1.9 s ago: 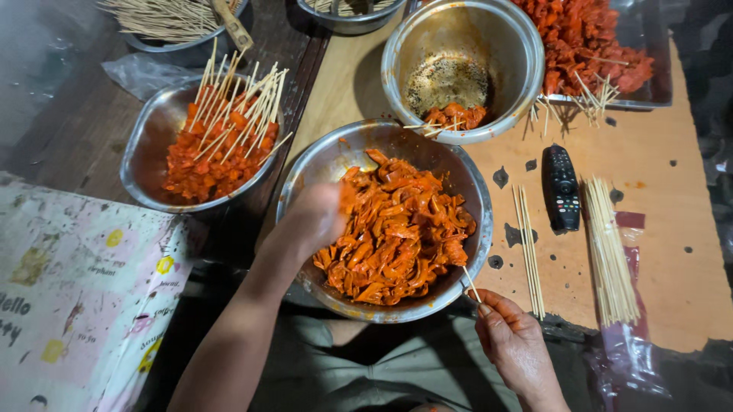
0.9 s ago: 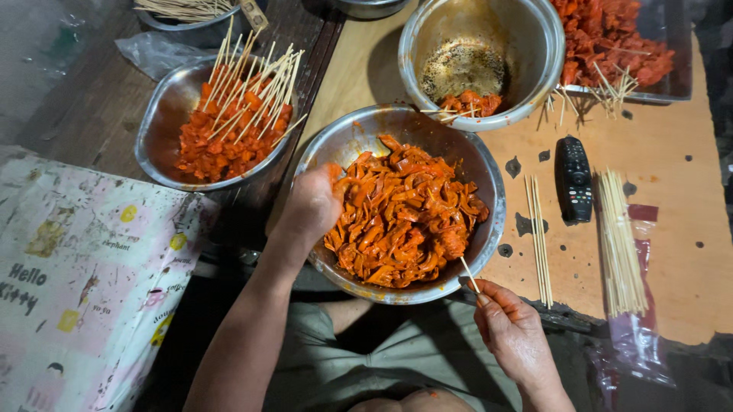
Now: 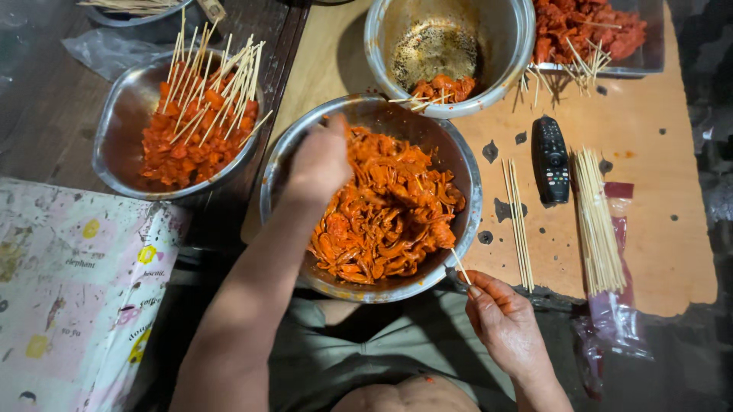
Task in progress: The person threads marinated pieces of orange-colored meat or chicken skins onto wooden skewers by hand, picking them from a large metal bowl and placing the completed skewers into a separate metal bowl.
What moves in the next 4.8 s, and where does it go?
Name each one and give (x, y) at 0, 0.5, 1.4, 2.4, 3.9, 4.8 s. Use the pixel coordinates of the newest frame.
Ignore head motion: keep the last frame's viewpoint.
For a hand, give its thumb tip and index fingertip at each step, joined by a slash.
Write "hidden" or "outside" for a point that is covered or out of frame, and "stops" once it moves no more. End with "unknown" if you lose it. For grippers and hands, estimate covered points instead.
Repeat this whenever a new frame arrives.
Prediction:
wooden skewer loaded with orange meat: (443, 233) (434, 237) (387, 262) (389, 253) (371, 267) (403, 233)
orange marinated meat piece: hidden hidden (331, 212) (350, 218) (344, 233) (355, 237)
left hand: (334, 160)/(336, 126) (333, 226)/(335, 231) (330, 205)/(336, 190) (334, 204)/(348, 195) (326, 228)/(343, 216) (357, 228)/(365, 225)
right hand: (474, 292)/(460, 276) (467, 292)/(450, 278) (434, 313)/(414, 306) (433, 302)/(416, 300) (416, 316)/(399, 311) (440, 287)/(421, 279)

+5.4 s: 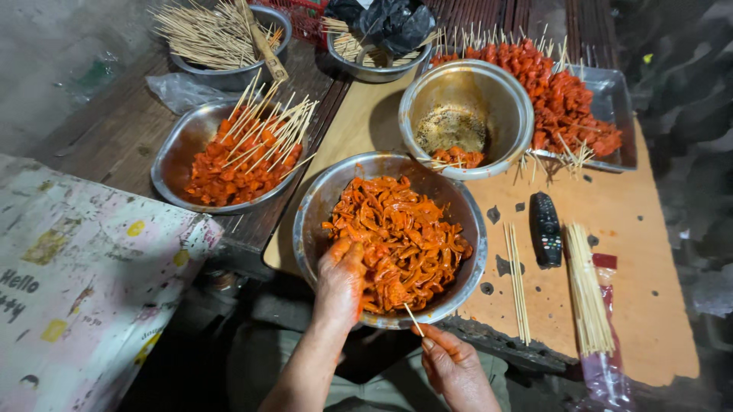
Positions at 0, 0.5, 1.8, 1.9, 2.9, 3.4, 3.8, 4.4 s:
wooden skewer loaded with orange meat: (393, 291) (382, 298) (391, 308) (385, 308) (385, 302) (405, 290) (368, 293) (506, 205)
orange marinated meat piece: (366, 256) (359, 254) (368, 258) (372, 265) (394, 259) (404, 257) (367, 270) (500, 172)
left hand: (357, 245)/(367, 239) (347, 251)/(354, 234) (358, 260)/(367, 238) (374, 257)/(383, 234) (420, 235)/(421, 209) (394, 235)/(409, 231) (357, 242)/(365, 247) (375, 280)/(378, 261)
right hand: (427, 345)/(414, 332) (412, 355)/(400, 339) (433, 354)/(421, 339) (431, 352)/(418, 344) (447, 346)/(436, 334) (427, 348)/(413, 333) (384, 353)/(373, 337) (525, 286)/(520, 272)

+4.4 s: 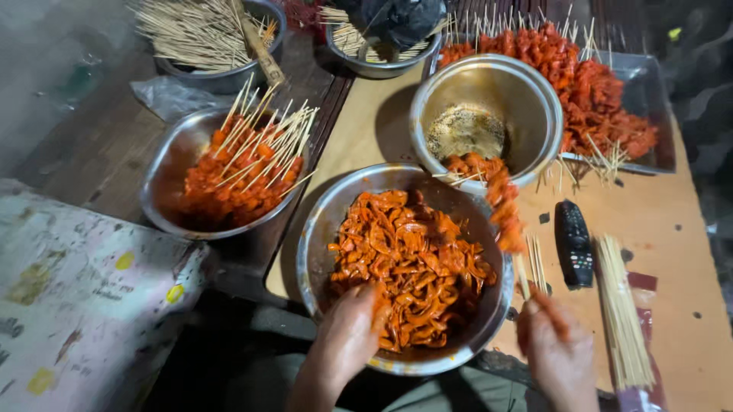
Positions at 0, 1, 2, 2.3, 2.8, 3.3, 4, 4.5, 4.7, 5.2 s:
wooden skewer loaded with orange meat: (506, 217) (429, 160) (443, 175) stops
left hand: (371, 312)/(373, 291) (370, 312)/(357, 306) (378, 313)/(356, 294) (377, 316)/(354, 297) (375, 320)/(349, 308) (380, 322)/(353, 309) (351, 334)/(347, 312) (332, 244)/(326, 237) (355, 236)/(344, 216) (382, 255)/(382, 233)
right hand: (533, 308)/(526, 291) (440, 150)/(442, 153) (551, 350)/(558, 327) (626, 350)/(636, 329) (521, 324)/(531, 326) (531, 301)/(538, 301) (535, 309)/(532, 315) (542, 316)/(539, 318) (535, 311)/(532, 313) (523, 293)/(520, 295)

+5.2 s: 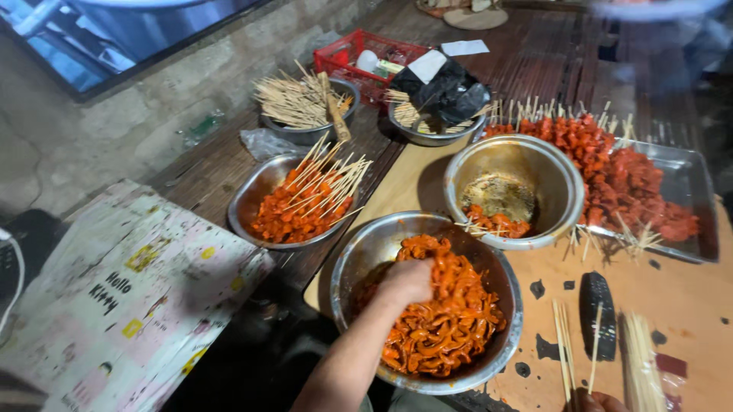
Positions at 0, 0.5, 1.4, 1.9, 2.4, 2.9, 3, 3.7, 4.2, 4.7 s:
thin wooden skewer: (596, 347) (608, 346) (469, 362) (477, 357) (476, 352) (471, 355) (464, 354) (466, 353) (448, 361) (434, 360)
left hand: (425, 288)/(430, 269) (408, 336)/(418, 329) (392, 333)/(397, 312) (426, 358)/(420, 315) (386, 337)/(390, 323) (394, 339)/(398, 326) (408, 346)/(405, 332) (399, 341)/(410, 326) (392, 300)/(402, 289) (391, 301)/(397, 285)
right hand: (577, 371)/(575, 373) (590, 373)/(589, 380) (473, 402)/outside (481, 407)/outside outside outside outside outside outside outside

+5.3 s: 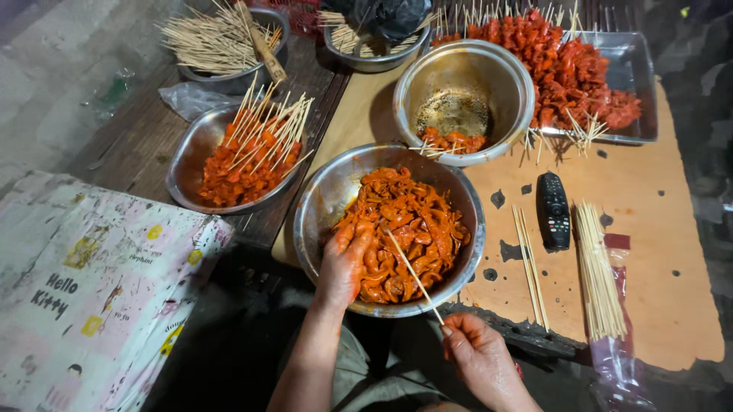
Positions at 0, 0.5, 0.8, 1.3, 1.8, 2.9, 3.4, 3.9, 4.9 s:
thin wooden skewer: (416, 278) (410, 284) (410, 293) (445, 268) (444, 264) (446, 271) (443, 267) (444, 273) (422, 286)
left hand: (368, 232)/(373, 226) (381, 245)/(388, 228) (374, 261)/(383, 240) (389, 215)/(390, 205) (367, 210)/(371, 205) (385, 187)/(390, 174) (351, 230)/(354, 227) (377, 195)/(378, 192) (382, 255)/(384, 252)
right hand: (448, 331)/(442, 333) (445, 337)/(438, 337) (442, 333)/(436, 337) (470, 314)/(466, 322) (470, 313)/(464, 317) (474, 321)/(469, 324) (473, 318)/(467, 318) (472, 321)/(467, 322) (460, 334)/(457, 335)

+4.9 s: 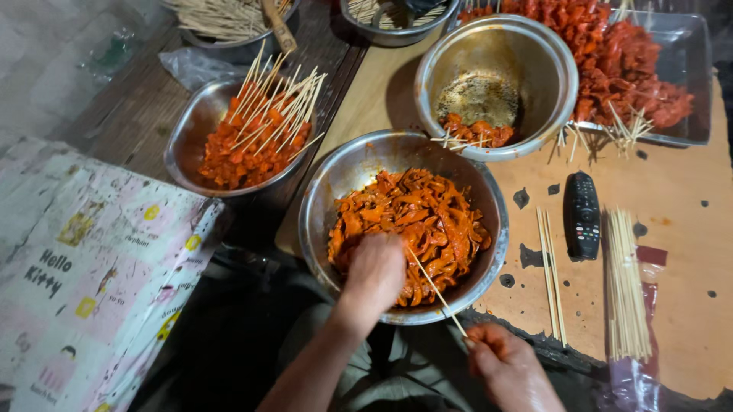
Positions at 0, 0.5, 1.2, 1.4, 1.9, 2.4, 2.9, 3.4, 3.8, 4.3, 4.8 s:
thin wooden skewer: (435, 290) (445, 290) (409, 287) (406, 289) (398, 285) (387, 287) (400, 288) (414, 296) (409, 305) (405, 301) (442, 270)
orange marinated meat strip: hidden hidden (347, 224) (353, 225) (346, 225) (353, 233) (365, 235) (366, 252) (361, 264) (383, 277) (452, 289)
left hand: (394, 255)/(397, 252) (354, 223)/(350, 223) (349, 209)/(352, 197) (354, 221)/(349, 202) (358, 228)/(347, 209) (363, 234)/(349, 218) (342, 224)/(349, 210) (355, 238)/(361, 228) (357, 254)/(365, 242) (382, 263)/(387, 255) (367, 203)/(377, 187)
right hand: (473, 345)/(470, 345) (478, 348)/(474, 351) (445, 343)/(440, 347) (441, 347)/(437, 350) (432, 346)/(427, 344) (411, 339)/(405, 337) (428, 340)/(423, 337) (458, 347)/(450, 341) (456, 352)/(453, 350) (437, 343)/(432, 343) (477, 324)/(467, 323)

